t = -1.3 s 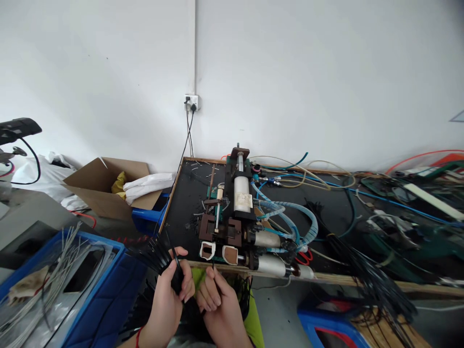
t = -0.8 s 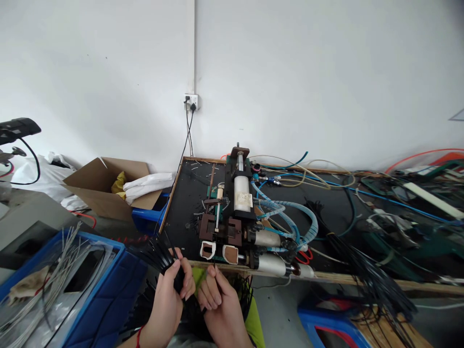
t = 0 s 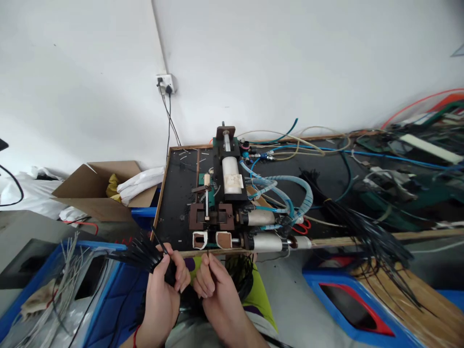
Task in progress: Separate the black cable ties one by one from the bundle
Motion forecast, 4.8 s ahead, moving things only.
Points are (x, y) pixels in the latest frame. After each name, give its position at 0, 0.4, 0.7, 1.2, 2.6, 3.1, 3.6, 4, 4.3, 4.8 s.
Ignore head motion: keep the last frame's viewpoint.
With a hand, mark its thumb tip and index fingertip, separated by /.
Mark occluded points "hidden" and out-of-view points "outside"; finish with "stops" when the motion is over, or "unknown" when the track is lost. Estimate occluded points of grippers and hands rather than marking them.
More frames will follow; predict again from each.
bundle of black cable ties: (149, 258) (152, 256) (154, 256) (153, 261) (160, 266) (167, 253) (164, 252) (165, 252) (165, 251) (168, 248)
black cable tie: (207, 253) (209, 252) (208, 252) (211, 254) (227, 250) hidden hidden hidden hidden hidden
black cable tie: hidden hidden hidden hidden hidden (207, 261) (213, 251) stops
left hand: (173, 252)/(173, 256) (175, 249)/(176, 254) (176, 249)/(176, 254) (178, 254)/(179, 257) (190, 258)/(189, 266) (199, 248)/(197, 248) (186, 248)/(190, 248) (187, 249)/(191, 250) (189, 248)/(193, 249) (183, 248)/(187, 253)
right hand: (209, 254)/(205, 264) (209, 252)/(207, 263) (208, 252)/(207, 263) (215, 252)/(207, 265) (230, 255)/(219, 265) (213, 271)/(206, 294) (218, 253)/(214, 269) stops

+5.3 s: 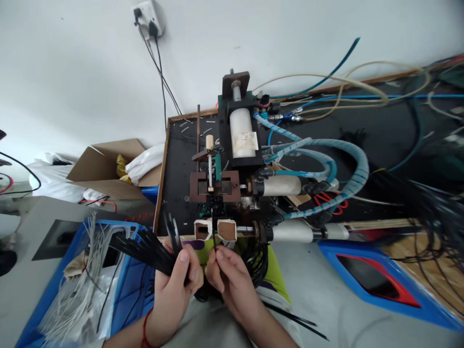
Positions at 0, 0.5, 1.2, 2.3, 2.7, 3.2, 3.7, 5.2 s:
bundle of black cable ties: (154, 251) (155, 270) (165, 257) (156, 249) (156, 248) (157, 254) (164, 268) (152, 254)
black cable tie: (215, 244) (301, 296) hidden hidden hidden hidden hidden hidden
black cable tie: hidden hidden (219, 262) (219, 241) (218, 241) (216, 246) (279, 300) hidden
black cable tie: hidden hidden hidden hidden hidden hidden (204, 249) (216, 242)
left hand: (188, 248)/(184, 260) (197, 270)/(187, 274) (200, 252)/(199, 252) (188, 241)/(191, 242) (182, 243)/(187, 242) (187, 246)/(190, 249) (197, 262)/(199, 262) (184, 243)/(187, 246)
right hand: (217, 247)/(208, 264) (297, 310)/(311, 341) (221, 265)/(212, 273) (221, 246)/(218, 261) (219, 245)/(215, 258) (218, 249)/(209, 263) (294, 305)/(301, 331) (218, 243)/(214, 262)

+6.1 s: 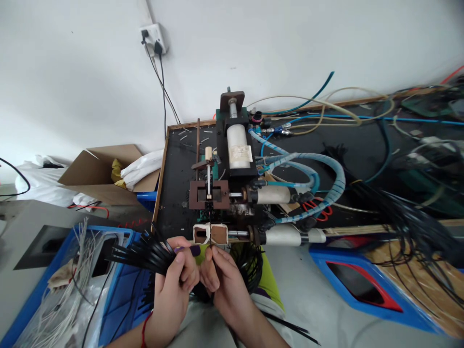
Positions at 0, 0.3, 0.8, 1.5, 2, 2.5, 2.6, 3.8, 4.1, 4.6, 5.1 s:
bundle of black cable ties: (155, 255) (158, 253) (162, 267) (176, 270) (152, 261) (154, 259) (154, 259) (155, 261) (160, 265) (181, 274) (169, 265)
black cable tie: (211, 244) (212, 243) (270, 313) hidden hidden hidden hidden hidden hidden hidden hidden
black cable tie: hidden hidden (199, 250) (210, 260) (202, 267) (215, 245) (215, 242) (212, 244) (221, 258) hidden hidden
black cable tie: hidden hidden hidden hidden hidden hidden hidden (179, 241) (188, 247) (215, 268) (205, 272)
left hand: (183, 248)/(187, 248) (183, 248)/(184, 259) (196, 268)/(192, 269) (205, 268)/(203, 275) (193, 252)/(191, 256) (187, 248)/(189, 252) (188, 248)/(189, 252) (184, 252)/(185, 256) (188, 258)/(186, 263) (211, 277)/(220, 274) unknown
right hand: (213, 244)/(206, 258) (215, 249)/(206, 261) (286, 306)/(289, 324) (227, 270)/(221, 278) (207, 277)/(204, 293) (217, 247)/(214, 263) (217, 247)/(215, 262) (212, 248)/(203, 258) (229, 274)/(222, 283) (225, 286)/(217, 283) (207, 278)/(203, 294)

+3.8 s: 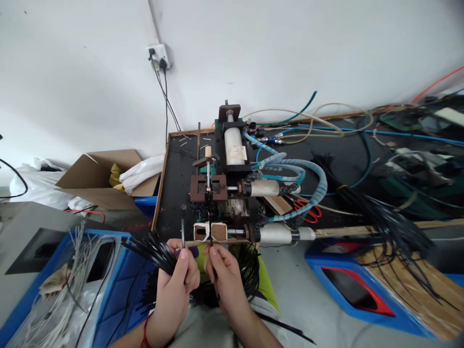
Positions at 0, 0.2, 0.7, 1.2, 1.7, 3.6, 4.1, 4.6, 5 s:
bundle of black cable ties: (160, 254) (164, 258) (183, 267) (172, 258) (161, 249) (181, 270) (169, 258) (157, 247) (160, 248)
black cable tie: (211, 242) (220, 255) hidden hidden hidden hidden hidden hidden hidden
black cable tie: (183, 235) (190, 240) (215, 258) (205, 264) (212, 242) (274, 271) stops
black cable tie: hidden hidden hidden hidden hidden (199, 262) (207, 267) (214, 245) (216, 241)
left hand: (186, 246)/(186, 250) (190, 251)/(188, 257) (211, 269)/(219, 267) unknown
right hand: (211, 244)/(203, 255) (226, 268)/(221, 278) (223, 274)/(216, 272) (207, 271)/(203, 286) (214, 244)/(210, 260) (216, 267)/(208, 272) (206, 280)/(204, 298) (217, 247)/(214, 262) (216, 246)/(215, 260)

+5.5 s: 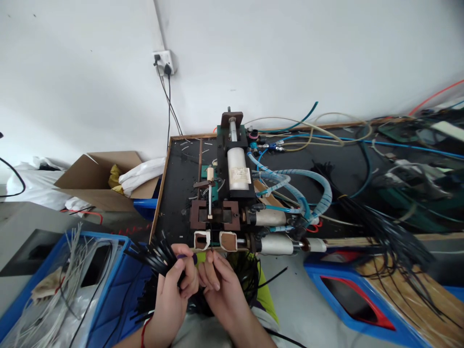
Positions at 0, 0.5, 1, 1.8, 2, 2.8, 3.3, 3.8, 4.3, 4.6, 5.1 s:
bundle of black cable ties: (160, 257) (166, 256) (166, 268) (161, 273) (164, 267) (156, 255) (155, 256) (155, 260) (161, 280) (175, 290) (169, 282)
black cable tie: (212, 250) (211, 250) (238, 269) (233, 260) hidden hidden hidden hidden hidden hidden hidden
black cable tie: hidden hidden (195, 252) (180, 254) (200, 261) (211, 252) (211, 251) (211, 250) (233, 283) hidden hidden
black cable tie: hidden hidden hidden hidden hidden (180, 243) (179, 244) (181, 246) (192, 263) (207, 274) (233, 272)
left hand: (182, 254)/(190, 255) (184, 255)/(191, 267) (191, 262)/(193, 263) (190, 261)/(194, 271) (199, 261)/(199, 264) (182, 249)/(184, 246) (181, 250)/(184, 251) (184, 253)/(183, 259) (192, 274)/(188, 275) (205, 287)/(199, 286) (198, 273)/(209, 272)
right hand: (213, 251)/(209, 262) (213, 250)/(205, 259) (238, 287)/(229, 295) (229, 269)/(217, 277) (205, 274)/(199, 282) (213, 252)/(208, 273) (212, 252)/(209, 268) (213, 252)/(209, 268) (237, 280)/(234, 295) (257, 295)/(275, 318) (222, 273)/(213, 279)

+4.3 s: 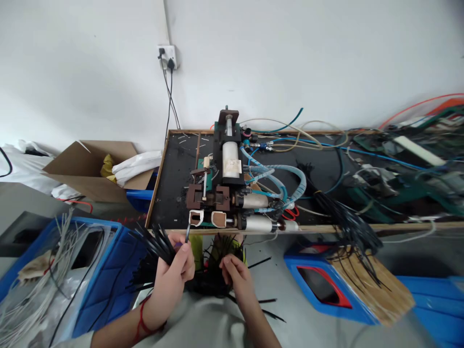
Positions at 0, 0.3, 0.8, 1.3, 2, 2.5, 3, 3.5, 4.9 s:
bundle of black cable ties: (161, 245) (172, 253) (168, 246) (161, 229) (161, 222) (166, 221) (162, 231) (158, 237) (171, 247)
black cable tie: (188, 233) (200, 242) (222, 238) (199, 239) (205, 225) (205, 225) (203, 226) (204, 229) (254, 266)
black cable tie: hidden hidden hidden hidden hidden hidden (185, 216) (186, 223) (203, 234)
left hand: (188, 240)/(184, 244) (198, 250)/(193, 252) (193, 239)/(202, 241) (187, 224)/(190, 223) (177, 222)/(183, 219) (182, 220)/(181, 234) (185, 227)/(183, 234) (184, 235)/(181, 241) (195, 248)/(193, 249)
right hand: (224, 254)/(221, 268) (241, 268)/(254, 286) (213, 239)/(206, 244) (204, 245)/(200, 265) (204, 230)/(207, 243) (204, 229)/(206, 240) (206, 228)/(202, 238) (207, 229)/(199, 239) (245, 278)/(248, 295)

